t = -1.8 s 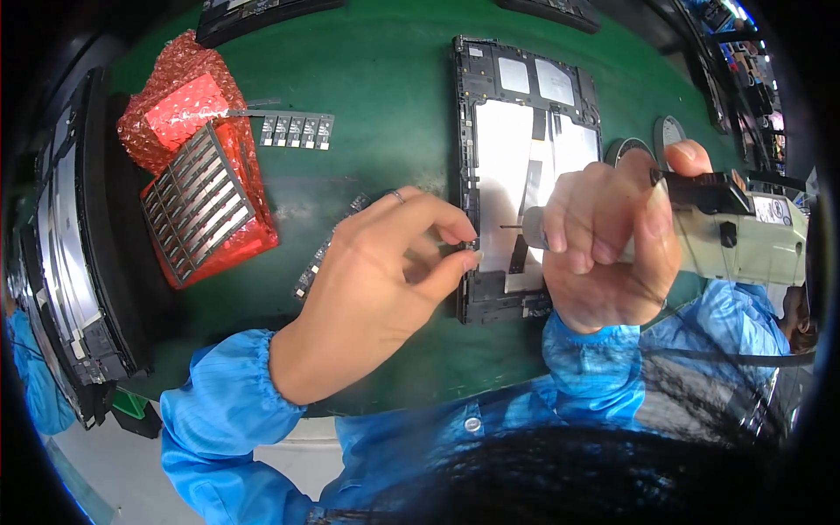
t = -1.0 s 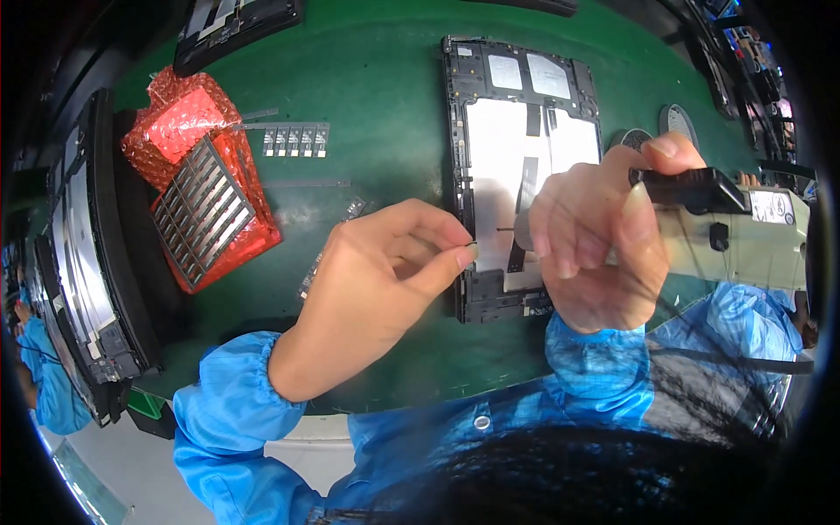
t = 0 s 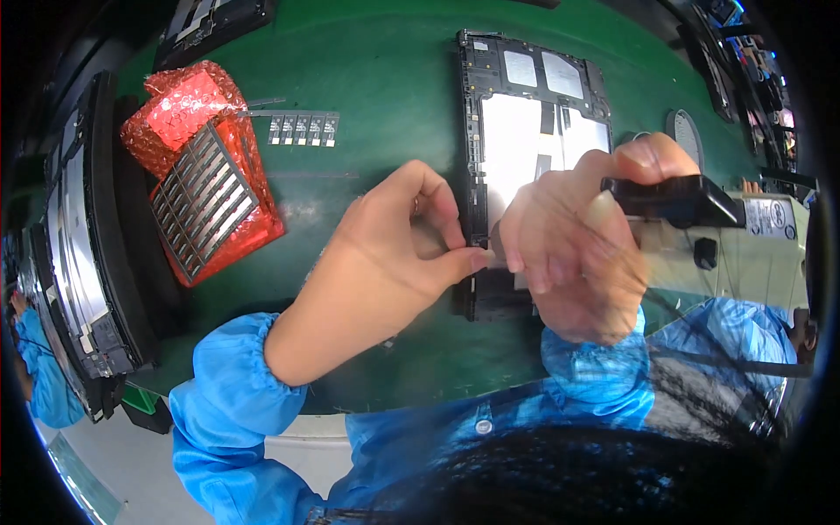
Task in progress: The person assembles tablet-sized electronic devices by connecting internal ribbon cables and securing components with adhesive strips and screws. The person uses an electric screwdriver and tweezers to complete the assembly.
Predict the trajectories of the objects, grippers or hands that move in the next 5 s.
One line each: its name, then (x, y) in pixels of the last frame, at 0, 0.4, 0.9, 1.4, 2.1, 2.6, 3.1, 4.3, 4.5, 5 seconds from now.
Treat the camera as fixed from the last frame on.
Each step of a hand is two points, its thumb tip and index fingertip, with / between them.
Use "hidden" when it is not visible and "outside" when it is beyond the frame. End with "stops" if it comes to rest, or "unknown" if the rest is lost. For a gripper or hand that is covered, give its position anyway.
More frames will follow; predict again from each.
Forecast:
cream electric screwdriver: (689, 247) (673, 224) (661, 230) (651, 193) (735, 223) (734, 223) (731, 223) (666, 300) (670, 303) (650, 306)
black and silver tablet chassis: (535, 171) (535, 171) (535, 171) (535, 171) (560, 159) (556, 156) (550, 162) (532, 170) stops
left hand: (475, 243)/(442, 218) (473, 262)/(451, 221) (482, 259)/(451, 225) (464, 247)/(440, 211) (446, 257)/(426, 158) (447, 257)/(420, 159) (444, 256)/(419, 161) (462, 246)/(460, 161) (464, 247)/(459, 161) (473, 242)/(465, 159)
right hand: (574, 210)/(626, 147) (551, 201)/(601, 143) (534, 191)/(581, 140) (434, 178)/(469, 166) (690, 187)/(701, 169) (680, 185)/(698, 171) (676, 185)/(692, 181) (601, 234)/(634, 163) (614, 276)/(649, 204) (595, 285)/(633, 214)

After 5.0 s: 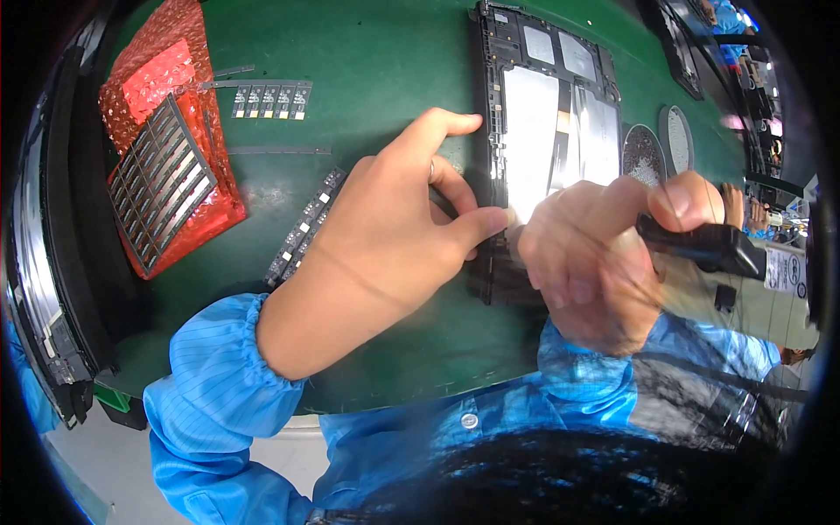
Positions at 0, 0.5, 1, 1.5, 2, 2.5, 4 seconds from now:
cream electric screwdriver: (702, 278) (740, 275) (740, 284) (717, 257) (705, 249) (700, 246) (675, 189)
left hand: (485, 218)/(475, 131) (490, 260)/(512, 223) (497, 261)/(509, 231) (488, 215)/(470, 168) (487, 214)/(472, 169) (482, 213)/(469, 169) outside/(152, 41)
right hand: (650, 258)/(686, 191) (717, 263)/(743, 194) (685, 285)/(737, 206) (613, 215)/(667, 160) (603, 219)/(660, 159) (576, 200)/(635, 174) (615, 142)/(627, 130)

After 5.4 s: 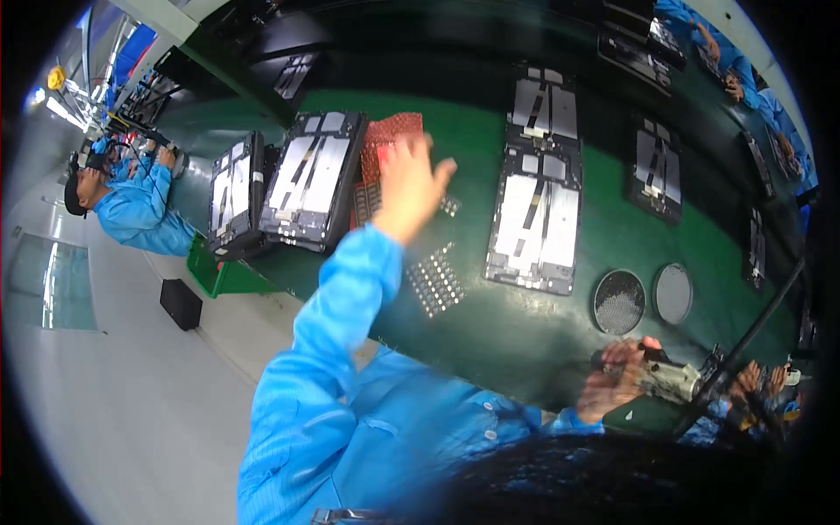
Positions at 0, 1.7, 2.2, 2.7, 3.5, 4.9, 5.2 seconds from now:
cream electric screwdriver: (659, 375) (663, 358) (660, 364) (659, 367) (637, 365) (672, 377) (683, 375)
black and silver tablet chassis: (535, 219) (535, 219) (535, 219) (535, 219) (541, 259) (552, 262) (552, 262)
red bubble wrap pack of metal strips: (381, 164) (396, 207) stops
left hand: (451, 165)/(429, 141) (441, 286)/(449, 253) (446, 265)/(448, 248) (497, 249)/(499, 241) (493, 285)/(490, 256) (499, 282)/(500, 275) (494, 280)/(503, 272)
right hand: (638, 350)/(646, 336) (636, 343)/(647, 328) (623, 339)/(636, 328) (629, 340)/(643, 331) (577, 360)/(589, 321) (656, 360)/(661, 345) (678, 365)/(680, 346)

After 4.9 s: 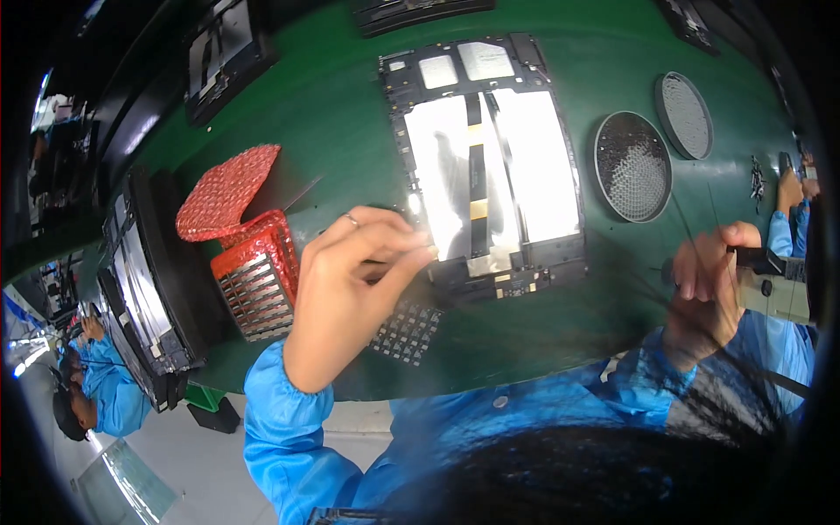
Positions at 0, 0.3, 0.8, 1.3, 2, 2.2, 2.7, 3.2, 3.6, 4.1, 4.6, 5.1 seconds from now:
cream electric screwdriver: (761, 282) (769, 265) (760, 221) (744, 208) (733, 201) (686, 202) (585, 187) (491, 195) (526, 181) (532, 192) (725, 212) (708, 192)
black and silver tablet chassis: (486, 168) (486, 168) (477, 163) (506, 155) (528, 150) (511, 161) (478, 151) (460, 155) (476, 150) (463, 144) (489, 158) (493, 155)
left hand: (424, 253)/(418, 241) (414, 255)/(418, 237) (405, 238)/(382, 199) (426, 228)/(408, 174) (448, 225)/(429, 166) (433, 230)/(412, 175) (437, 230)/(422, 178) (425, 230)/(410, 175) (442, 224)/(427, 171) (422, 232)/(411, 175) (415, 238)/(400, 167) (410, 238)/(397, 165)
right hand: (733, 262)/(724, 222) (759, 251)/(746, 211) (717, 197)/(709, 170) (686, 162)/(700, 141) (672, 160)/(687, 145) (616, 171)/(633, 166) (459, 174)/(485, 140) (413, 187)/(438, 148) (435, 178)/(458, 139) (392, 196)/(419, 188) (674, 175)/(697, 151) (637, 154)/(659, 143)

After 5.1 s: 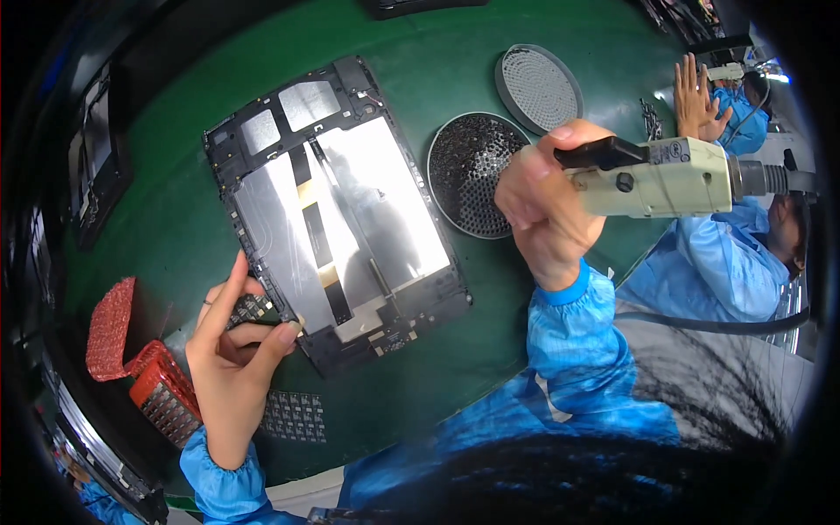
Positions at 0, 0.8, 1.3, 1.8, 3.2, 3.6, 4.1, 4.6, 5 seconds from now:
cream electric screwdriver: (637, 180) (656, 208) (281, 413) (296, 399) (335, 486) (342, 387) (367, 325) (346, 274) (595, 175)
black and silver tablet chassis: (337, 217) (281, 255) (255, 268) (255, 266) (246, 268) (246, 268) (246, 268) (226, 255) (259, 252)
left hand: (285, 333)/(245, 257) (289, 325)/(252, 248) (282, 318)/(247, 252) (285, 316)/(249, 252) (305, 377)/(271, 327) (277, 316)/(253, 279) (277, 311)/(249, 274) (326, 373)/(255, 323) (337, 354)/(278, 302)
right hand: (523, 157)/(554, 131) (551, 166)/(569, 111) (246, 343)/(225, 307) (275, 340)/(246, 318) (275, 407)/(267, 349) (261, 331)/(257, 301) (264, 303)/(267, 274) (260, 311)/(270, 290) (451, 199)/(473, 173)

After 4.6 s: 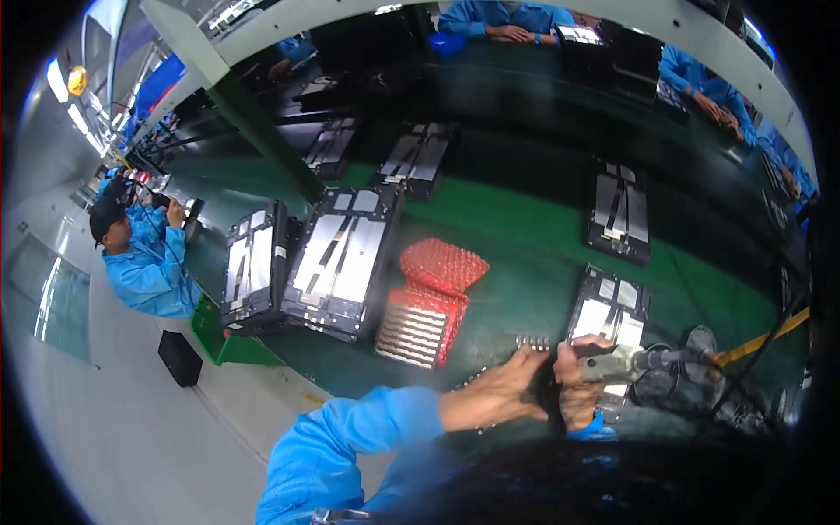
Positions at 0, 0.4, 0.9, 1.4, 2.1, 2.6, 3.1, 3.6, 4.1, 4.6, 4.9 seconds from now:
cream electric screwdriver: (610, 365) (696, 395) (735, 391) (726, 361) (735, 395) hidden hidden (748, 423) (741, 425) (731, 439) (725, 435)
black and silver tablet chassis: (417, 157) (417, 157) (417, 157) (395, 161) (444, 123) (698, 378) (712, 427) (704, 409) stops
black and silver tablet chassis: (608, 322) (607, 331) (683, 223) (677, 215) stops
black and silver tablet chassis: (619, 207) (619, 207) (619, 207) (619, 207) (619, 207) (619, 207) (619, 207) (555, 171) (563, 221) (593, 352) (593, 352)
short strip of small circuit boards: (532, 343) (532, 343) (532, 343) (532, 343) (532, 343) (532, 343) (532, 343) (532, 343) (532, 343) (532, 343) (519, 301)
left hand: (544, 400)/(551, 351) (562, 395)/(551, 355) (665, 241)/(655, 234) (398, 169)/(366, 152) (419, 122)/(403, 135) (668, 396)/(655, 381) (698, 431)/(697, 404) (532, 204)/(519, 166) (535, 259)/(528, 247) (522, 378)/(535, 349) (503, 327)/(518, 304)
right hand: (560, 349)/(575, 346) (648, 372)/(658, 369) (716, 377)/(727, 362) (697, 366)/(703, 360) (701, 382)/(709, 369) (754, 461)/(755, 460) (734, 475)/(744, 462) (720, 413)/(730, 399) (715, 419)/(724, 404) (701, 428)/(711, 415) (698, 429)/(708, 410)

